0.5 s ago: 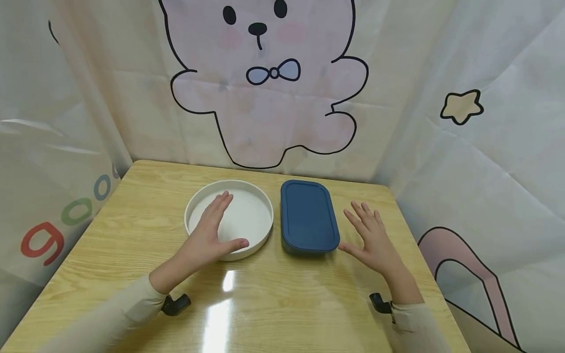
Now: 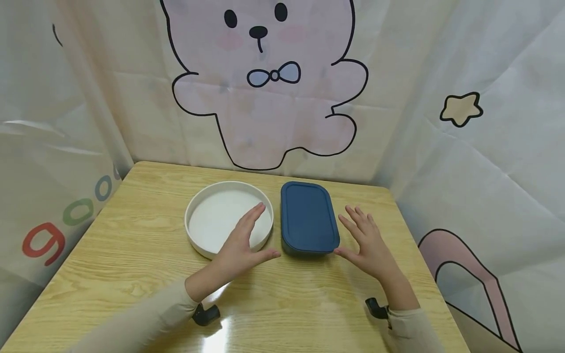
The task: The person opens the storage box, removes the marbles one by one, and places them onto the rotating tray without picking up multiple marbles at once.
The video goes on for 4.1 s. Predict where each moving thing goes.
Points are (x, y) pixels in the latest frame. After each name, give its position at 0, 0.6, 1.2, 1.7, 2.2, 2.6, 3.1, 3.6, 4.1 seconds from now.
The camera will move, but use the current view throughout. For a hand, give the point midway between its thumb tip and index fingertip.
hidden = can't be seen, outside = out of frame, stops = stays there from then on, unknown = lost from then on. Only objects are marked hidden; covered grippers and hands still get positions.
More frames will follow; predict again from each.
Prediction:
blue storage box lid: (309, 217) (309, 217) (309, 217) (309, 217) (308, 216) (308, 215) (308, 216) (307, 213) (313, 206)
left hand: (276, 229) (295, 235) (298, 238) (294, 239) (293, 236) stops
right hand: (341, 235) (334, 237) (324, 244) (319, 251) (316, 253) (313, 251) (313, 250) (315, 247) (323, 237)

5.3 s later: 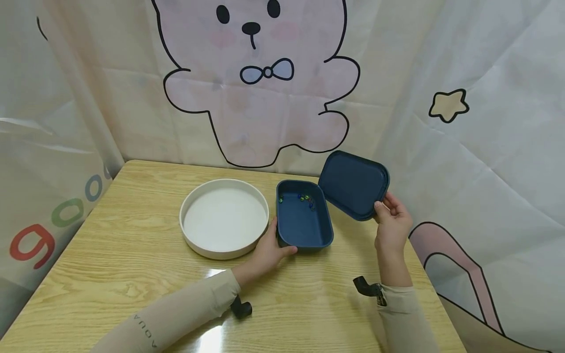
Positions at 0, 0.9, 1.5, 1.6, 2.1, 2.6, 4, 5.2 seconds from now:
blue storage box lid: (354, 185) (367, 201) (365, 215) (364, 217) (361, 222) stops
right hand: (385, 196) (401, 218) (396, 234) (395, 237) (390, 247) (382, 253) (370, 217) (309, 182)

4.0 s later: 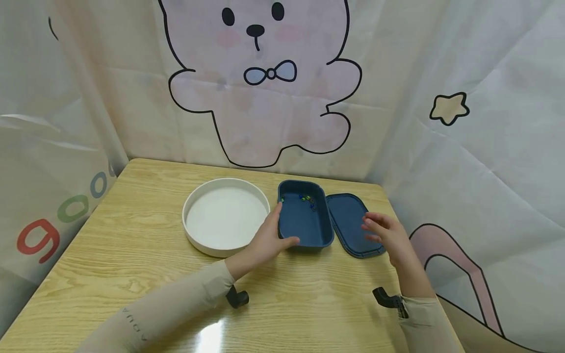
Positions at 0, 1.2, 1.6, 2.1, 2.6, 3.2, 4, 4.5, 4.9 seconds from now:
left hand: (294, 219) (218, 206) (195, 212) (194, 222) stops
right hand: (371, 217) (311, 182) (299, 187) (294, 193) (288, 199) (286, 202) (285, 202) (284, 203) (289, 194)

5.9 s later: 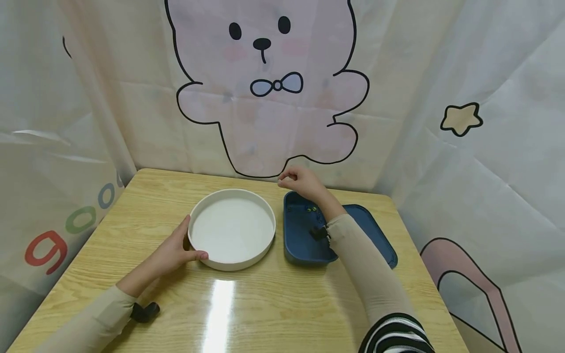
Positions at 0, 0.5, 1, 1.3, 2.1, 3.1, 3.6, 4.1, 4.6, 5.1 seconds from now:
green glass marble: (279, 180) (257, 179) (232, 187) (224, 192) (257, 223) stops
right hand: (281, 183) (258, 181) (234, 190) (226, 194) (216, 207) (265, 185) (288, 192) (294, 201) (292, 209) (292, 211)

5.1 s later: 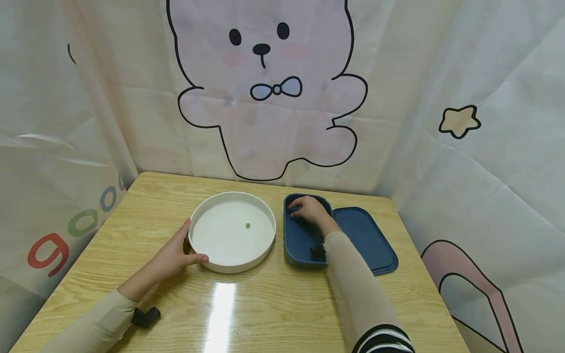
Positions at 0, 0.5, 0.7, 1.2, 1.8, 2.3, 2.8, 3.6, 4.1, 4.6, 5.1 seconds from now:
red-orange glass marble: hidden hidden (291, 213) (293, 201) (277, 187) (254, 183) (237, 190) (227, 208) (231, 215) stops
right hand: (292, 213) (292, 214) (293, 212) (295, 201) (280, 187) (255, 184) (239, 190) (230, 209) (239, 201) (261, 193) (281, 191)

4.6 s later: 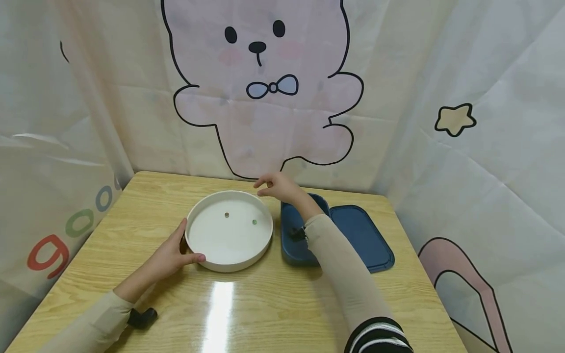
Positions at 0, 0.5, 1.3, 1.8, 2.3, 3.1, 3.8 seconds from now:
right hand: (258, 192) (277, 190) (301, 192) (310, 202) (313, 209) stops

